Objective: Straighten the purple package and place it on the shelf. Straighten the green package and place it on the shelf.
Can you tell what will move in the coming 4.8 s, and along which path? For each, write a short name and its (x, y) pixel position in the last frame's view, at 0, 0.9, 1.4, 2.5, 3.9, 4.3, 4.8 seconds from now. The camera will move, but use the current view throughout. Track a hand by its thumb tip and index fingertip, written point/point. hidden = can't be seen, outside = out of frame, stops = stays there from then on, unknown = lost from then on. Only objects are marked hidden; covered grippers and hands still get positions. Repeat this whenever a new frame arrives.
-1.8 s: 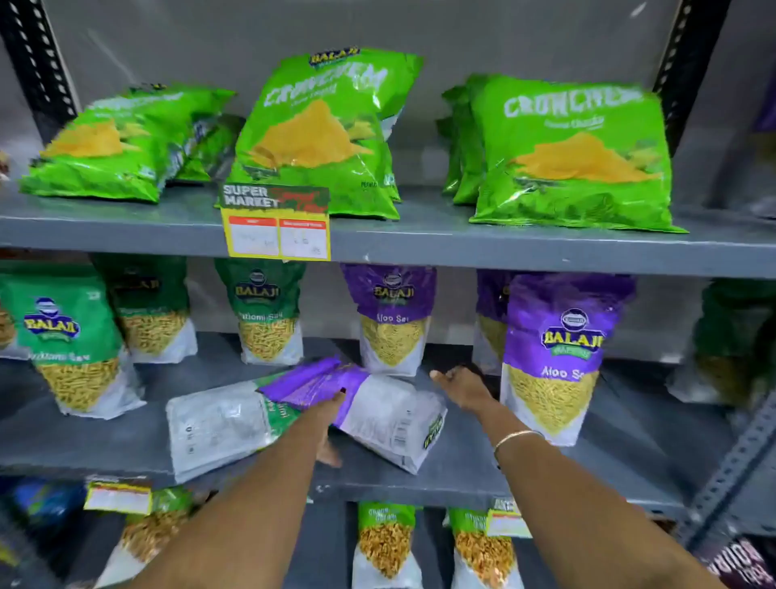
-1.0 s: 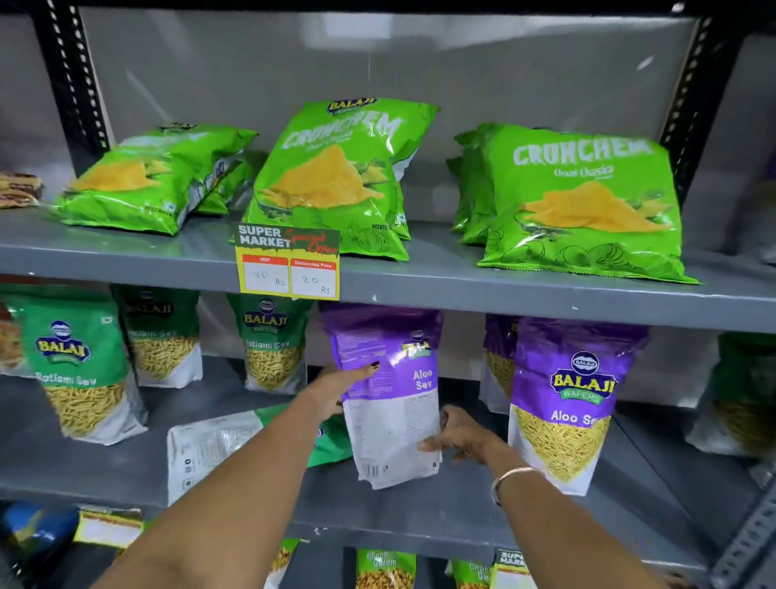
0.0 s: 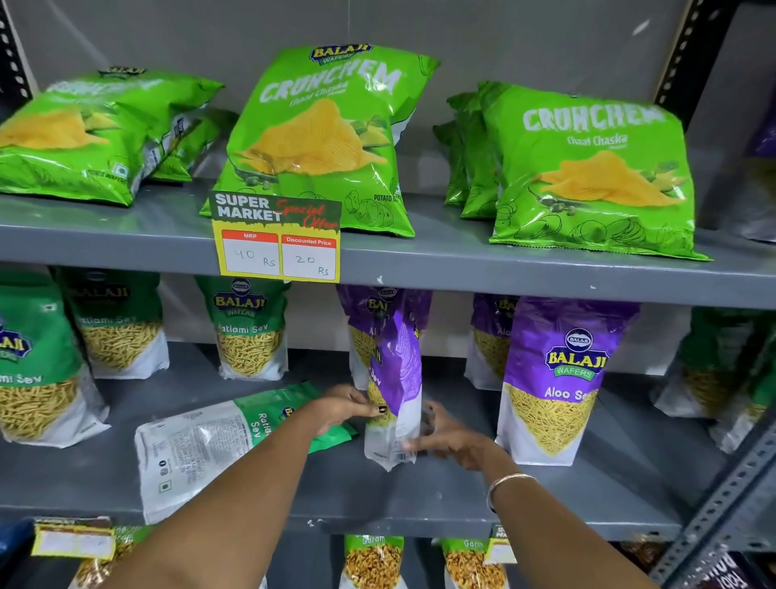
purple Balaji Aloo Sev pouch: (394, 383) (394, 373) (404, 370) stops
green Balaji Ratlami Sev pouch: (230, 440) (230, 440) (247, 441) (187, 372) (203, 367) (217, 369) (223, 358)
left hand: (380, 414)/(374, 405) (371, 413)/(356, 392) (264, 401)/(245, 396) (164, 423)/(175, 399) (194, 420)/(198, 393) (202, 419)/(201, 385) (200, 403)/(195, 379)
right hand: (398, 451)/(412, 411) (416, 429)/(413, 399) (405, 467)/(407, 476) (246, 341)/(257, 328) (197, 437)/(240, 399) (208, 429)/(250, 384) (242, 416)/(266, 374)

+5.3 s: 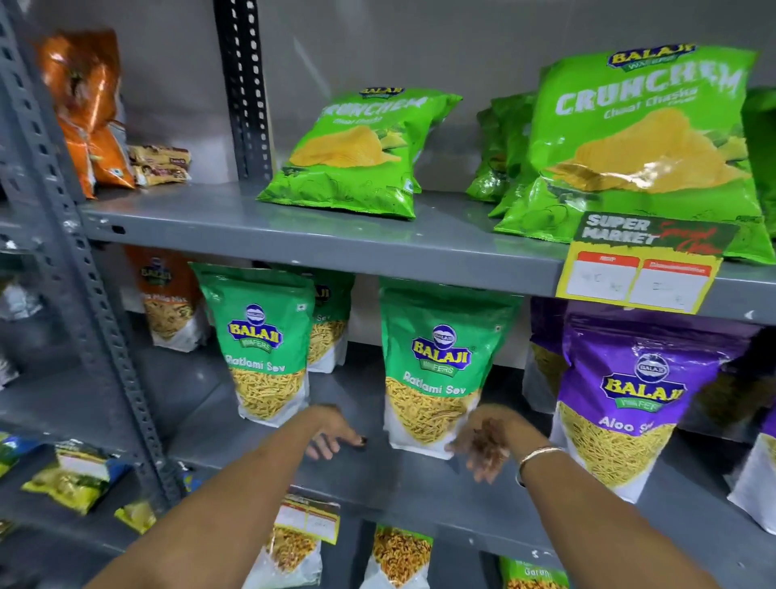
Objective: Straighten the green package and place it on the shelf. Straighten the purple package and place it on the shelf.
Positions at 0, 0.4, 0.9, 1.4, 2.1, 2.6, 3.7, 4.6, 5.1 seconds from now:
purple Balaji Aloo Sev pouch: (630, 407) (630, 407) (630, 407) (630, 407) (630, 407) (630, 407) (630, 407) (613, 402) (632, 438)
green Balaji Ratlami Sev pouch: (438, 368) (438, 368) (438, 368) (438, 368) (438, 368) (434, 368) (434, 402) (378, 398) (378, 398)
green Balaji Ratlami Sev pouch: (259, 344) (259, 344) (251, 361) (246, 378) (232, 379) stops
left hand: (358, 439)/(338, 445) (237, 408)/(235, 389) (237, 422)/(232, 403) (219, 437)/(216, 407) (357, 453)/(342, 453) (408, 429)/(392, 404) (397, 481)/(378, 443) (585, 473)/(566, 440) (608, 518)/(574, 484)
right hand: (453, 438)/(456, 443) (287, 408)/(303, 395) (232, 411)/(273, 389) (237, 435)/(269, 411) (411, 454)/(443, 434) (441, 444)/(457, 413) (431, 490)/(461, 448) (626, 482)/(627, 448) (659, 535)/(650, 488)

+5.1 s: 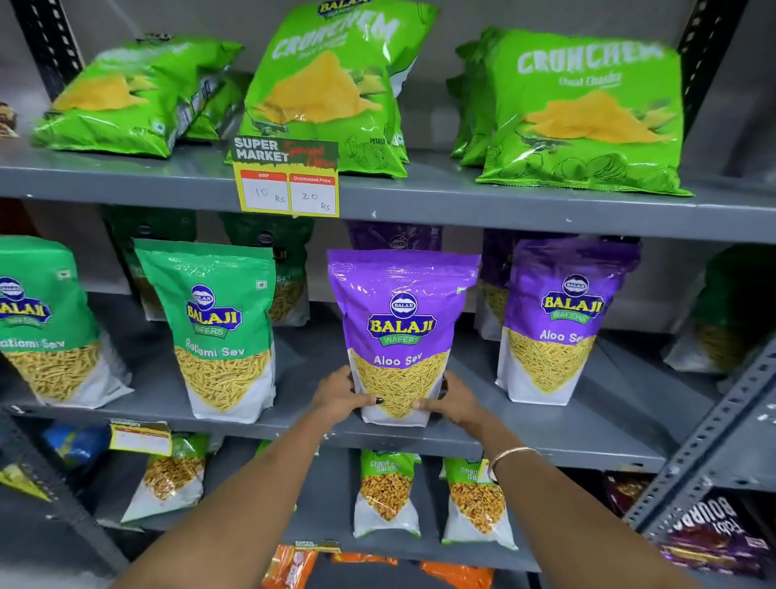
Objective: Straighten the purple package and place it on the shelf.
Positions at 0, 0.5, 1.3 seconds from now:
purple Balaji Aloo Sev pouch: (399, 338) (401, 342) (379, 342)
left hand: (374, 399)/(361, 381) (377, 407)/(362, 382) (522, 384)/(488, 361)
right hand: (406, 405)/(424, 378) (412, 415)/(424, 383) (565, 390)/(599, 367)

